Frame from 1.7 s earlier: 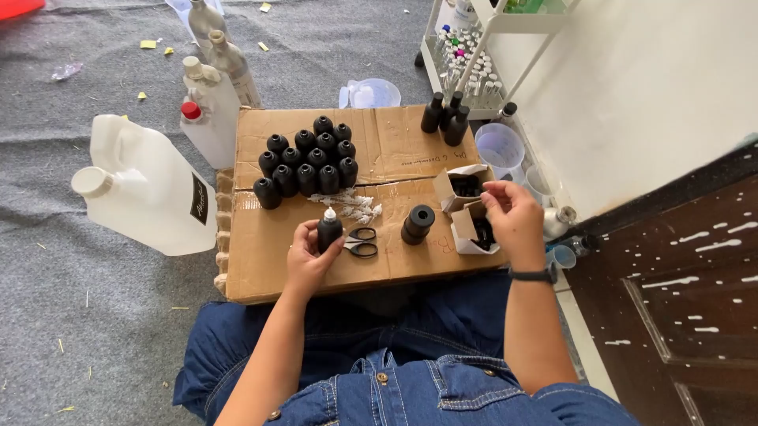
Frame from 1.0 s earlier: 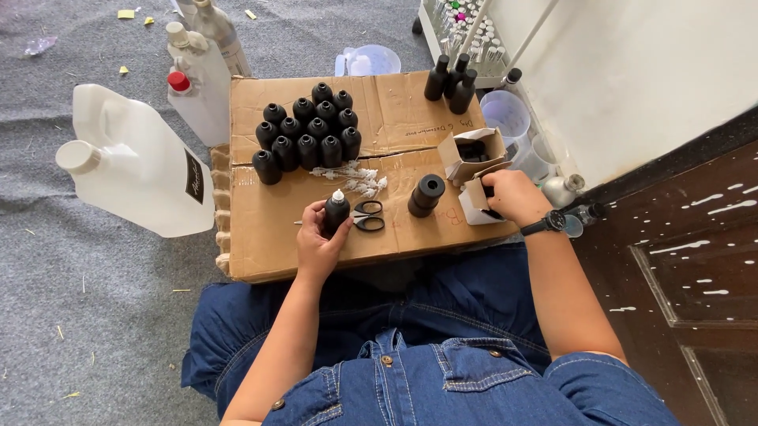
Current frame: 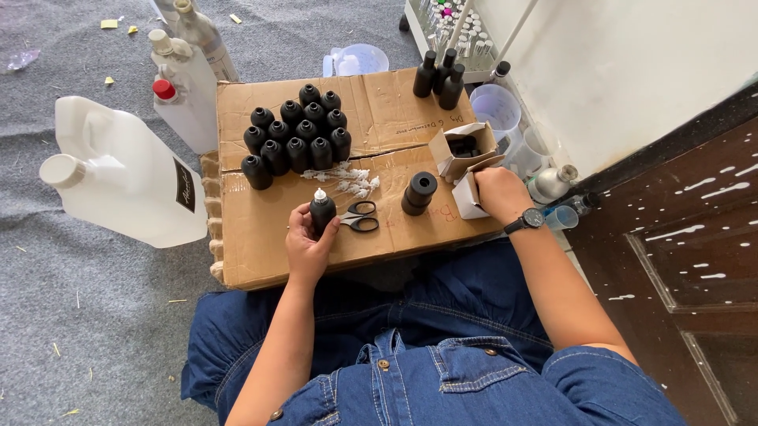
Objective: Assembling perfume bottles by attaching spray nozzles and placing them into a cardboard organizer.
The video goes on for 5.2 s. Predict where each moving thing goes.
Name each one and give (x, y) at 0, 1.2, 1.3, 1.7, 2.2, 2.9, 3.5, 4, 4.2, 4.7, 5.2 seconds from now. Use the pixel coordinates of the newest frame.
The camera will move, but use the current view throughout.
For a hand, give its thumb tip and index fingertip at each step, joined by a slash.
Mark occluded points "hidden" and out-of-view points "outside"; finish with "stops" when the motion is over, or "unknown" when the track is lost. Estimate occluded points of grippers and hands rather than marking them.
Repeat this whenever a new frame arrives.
small black nozzle collar: hidden (503, 163) (501, 163) (494, 165) (434, 181) (349, 191) (351, 188) (351, 191) (352, 188) (355, 168) (367, 170)
right hand: (483, 187)/(479, 188) (501, 172)/(497, 156) (501, 172)/(496, 152) (501, 165)/(491, 153) (445, 181)/(436, 167) (352, 192)/(347, 182) (351, 190)/(352, 176) (346, 197)/(349, 181) (346, 195)/(349, 177) (353, 179)/(359, 161) (368, 176)/(365, 159)

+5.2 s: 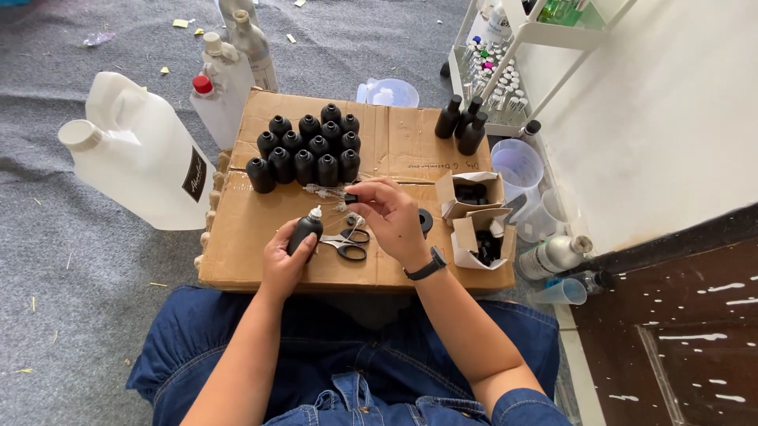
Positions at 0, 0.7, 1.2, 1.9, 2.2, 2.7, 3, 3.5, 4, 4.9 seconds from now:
black perfume bottle with spray pump: (306, 233) (352, 226) (354, 245) (355, 255) (366, 238) (371, 230) (374, 233) (373, 235) (368, 234) (346, 215)
small black nozzle collar: (351, 198) (389, 200) (386, 226) (384, 233) (387, 209) (382, 196) (383, 200) (383, 204) (378, 199) (367, 182)
black cylindrical pressing tool: (424, 222) (424, 222) (424, 222) (424, 222) (424, 222) (424, 222) (424, 222) (424, 222) (419, 226) (411, 232)
left hand: (314, 236)/(310, 222) (357, 225)/(365, 200) (356, 236)/(368, 223) (362, 246)/(369, 234) (368, 227)/(375, 218) (365, 216)/(376, 205) (371, 221)/(379, 208) (373, 221)/(381, 213) (359, 216)/(371, 215) (358, 224)/(344, 192)
right hand: (349, 204)/(350, 186) (393, 205)/(389, 187) (389, 229)/(382, 217) (385, 235)/(378, 225) (388, 218)/(382, 197) (358, 274)/(384, 184) (363, 270)/(382, 190) (368, 266)/(381, 195) (360, 283)/(375, 184) (408, 258)/(402, 208)

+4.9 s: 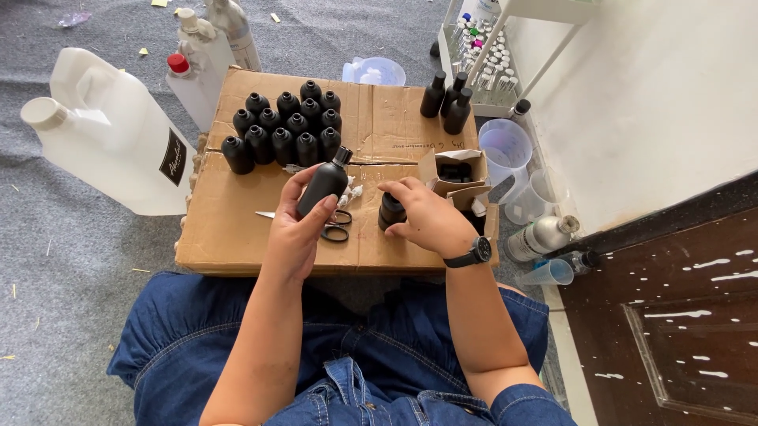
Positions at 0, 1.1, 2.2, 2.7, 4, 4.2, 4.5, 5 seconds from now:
black perfume bottle with spray pump: (322, 189) (319, 194) (346, 204) (363, 214) stops
small black nozzle collar: (342, 155) (351, 169) hidden hidden hidden hidden hidden hidden
black cylindrical pressing tool: (392, 209) (392, 181) (411, 159) (420, 161) (409, 172) (411, 169) (401, 171) (414, 168)
left hand: (334, 199)/(319, 167) (319, 192)/(315, 181) (346, 205)/(343, 194) (364, 208)/(363, 208) (363, 211)/(355, 213) (365, 214)/(354, 215) stops
right hand: (389, 236)/(383, 185) (380, 202)/(392, 155) (437, 142)/(434, 115) (408, 152)/(451, 132) (402, 155)/(430, 147) (398, 157)/(439, 142) (389, 159)/(415, 142) (401, 159)/(443, 142)

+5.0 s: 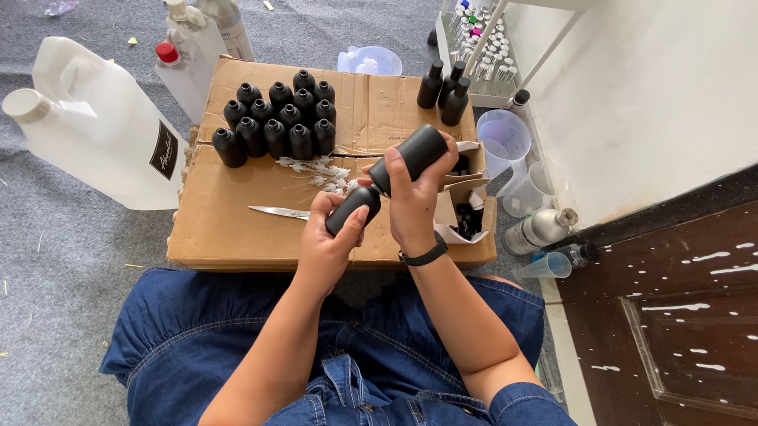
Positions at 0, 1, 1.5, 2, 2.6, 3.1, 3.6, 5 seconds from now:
left hand: (363, 209)/(351, 207) (358, 205)/(348, 200) (365, 216)/(351, 207) (362, 207)/(351, 200) (371, 222)/(354, 208) (362, 211)/(353, 205) (373, 219)/(353, 207) (365, 213)/(349, 205)
right hand: (395, 150)/(439, 133) (413, 154)/(456, 146) (393, 154)/(428, 128) (415, 152)/(454, 147) (393, 153)/(431, 122) (412, 154)/(452, 140) (400, 152)/(450, 127) (412, 156)/(456, 142)

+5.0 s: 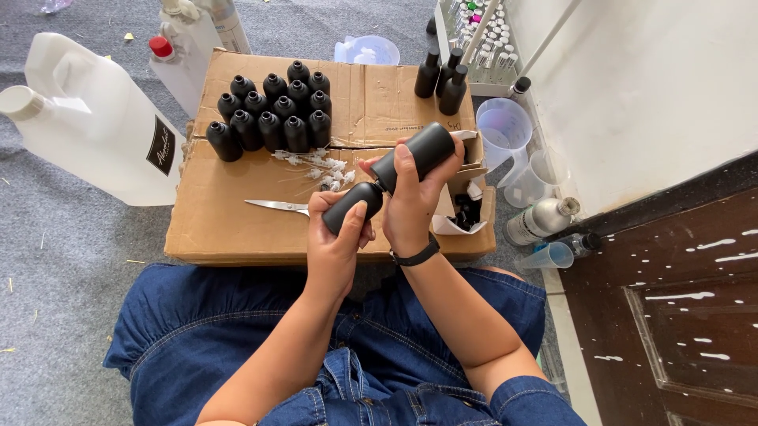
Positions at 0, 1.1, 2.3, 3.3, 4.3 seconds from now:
black cylindrical pressing tool: (413, 157) (405, 147) (406, 153) (391, 148) (392, 147)
left hand: (360, 205)/(343, 197) (346, 194)/(347, 187) (359, 201)/(369, 212) (354, 197)/(361, 211) (359, 194)/(366, 211)
right hand: (406, 146)/(450, 131) (419, 129)/(434, 110) (399, 130)/(407, 122) (385, 128)/(385, 126) (384, 127)/(387, 121)

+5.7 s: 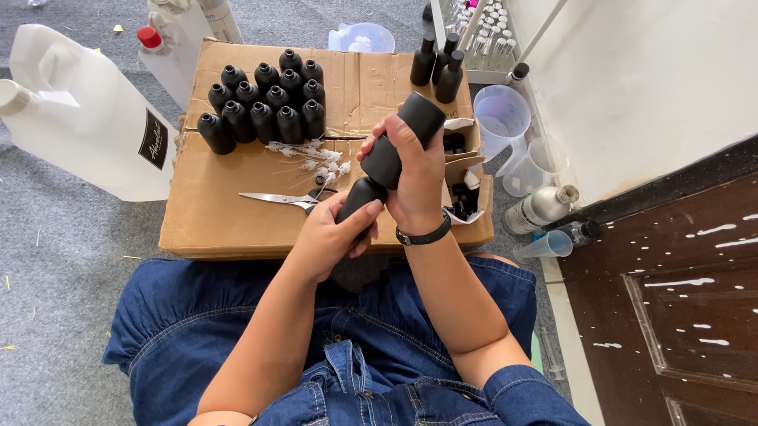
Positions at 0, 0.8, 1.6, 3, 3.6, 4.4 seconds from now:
black cylindrical pressing tool: (403, 141) (396, 142) (390, 144) (402, 145) (399, 145) (419, 141)
left hand: (376, 203)/(373, 212) (367, 197)/(366, 208) (373, 201)/(370, 208) (373, 204)/(365, 224) (372, 202)/(364, 221) (363, 197)/(365, 176)
right hand: (393, 116)/(403, 104) (389, 118)/(396, 113) (388, 119)/(387, 125) (389, 124)/(400, 113) (389, 124)/(403, 118) (419, 112)/(423, 115)

